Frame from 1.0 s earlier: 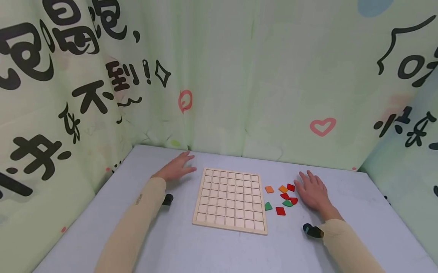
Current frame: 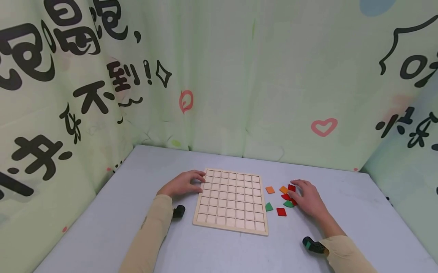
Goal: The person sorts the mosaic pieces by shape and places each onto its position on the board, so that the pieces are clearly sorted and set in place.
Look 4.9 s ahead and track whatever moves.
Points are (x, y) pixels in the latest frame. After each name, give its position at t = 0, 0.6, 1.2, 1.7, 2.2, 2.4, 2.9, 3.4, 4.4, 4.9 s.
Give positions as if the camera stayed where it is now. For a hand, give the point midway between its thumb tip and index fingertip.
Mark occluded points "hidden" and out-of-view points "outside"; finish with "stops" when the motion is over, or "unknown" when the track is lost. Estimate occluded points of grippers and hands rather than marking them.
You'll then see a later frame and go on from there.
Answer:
red square tile: (292, 187) (292, 187) (291, 187) (291, 187) (282, 181) (278, 180) (273, 177) (263, 176) (236, 180) (230, 183)
right hand: (293, 186) (294, 187) (294, 187) (293, 186) (285, 180) (282, 178) (278, 176) (269, 175) (243, 179) (236, 182)

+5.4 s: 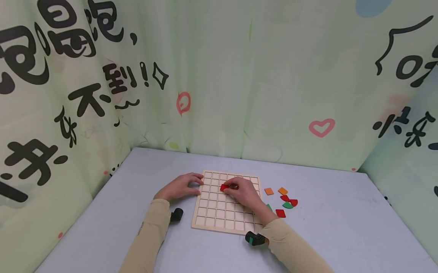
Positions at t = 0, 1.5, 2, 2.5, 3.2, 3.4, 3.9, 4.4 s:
right hand: (229, 187) (228, 188) (227, 188) (228, 188) (228, 188) (228, 188) (233, 184) (249, 180)

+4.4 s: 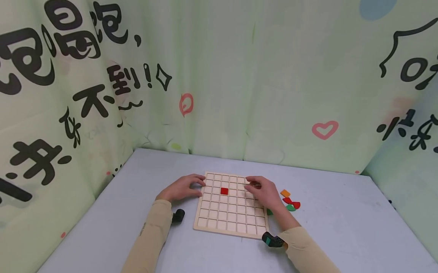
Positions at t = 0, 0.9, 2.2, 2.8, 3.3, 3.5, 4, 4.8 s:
yellow-orange square tile: (285, 193) hidden (283, 191) (282, 191) (282, 191) (282, 191) (279, 187) (259, 185)
right hand: (251, 181) (289, 187) (288, 190) (288, 190) (287, 190) (287, 189) (283, 185) (263, 182)

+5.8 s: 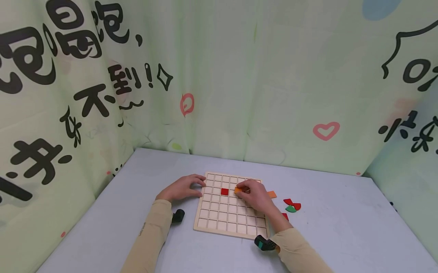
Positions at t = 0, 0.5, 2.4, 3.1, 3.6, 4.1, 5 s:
right hand: (242, 189) (238, 190) (238, 191) (238, 190) (238, 191) (239, 190) (258, 187)

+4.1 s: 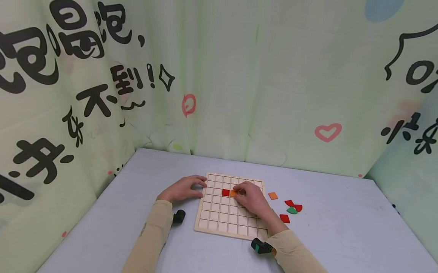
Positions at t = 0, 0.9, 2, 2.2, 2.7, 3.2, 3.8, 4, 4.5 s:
right hand: (240, 191) (259, 188) (290, 199) (289, 197) (282, 195) (277, 194) (277, 194) (277, 193) (274, 187)

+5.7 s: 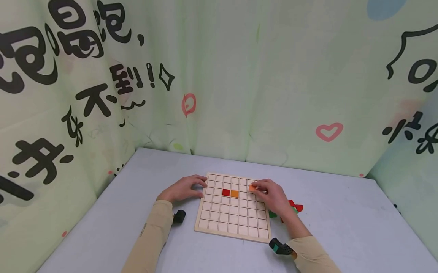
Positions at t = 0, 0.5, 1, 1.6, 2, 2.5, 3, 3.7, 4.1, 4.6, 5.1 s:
orange square tile: (253, 188) (249, 190) (246, 193) stops
right hand: (257, 187) (253, 189) (251, 192) (250, 193) (249, 193) (248, 193) (247, 193) (247, 193) (247, 193) (255, 191) (276, 194)

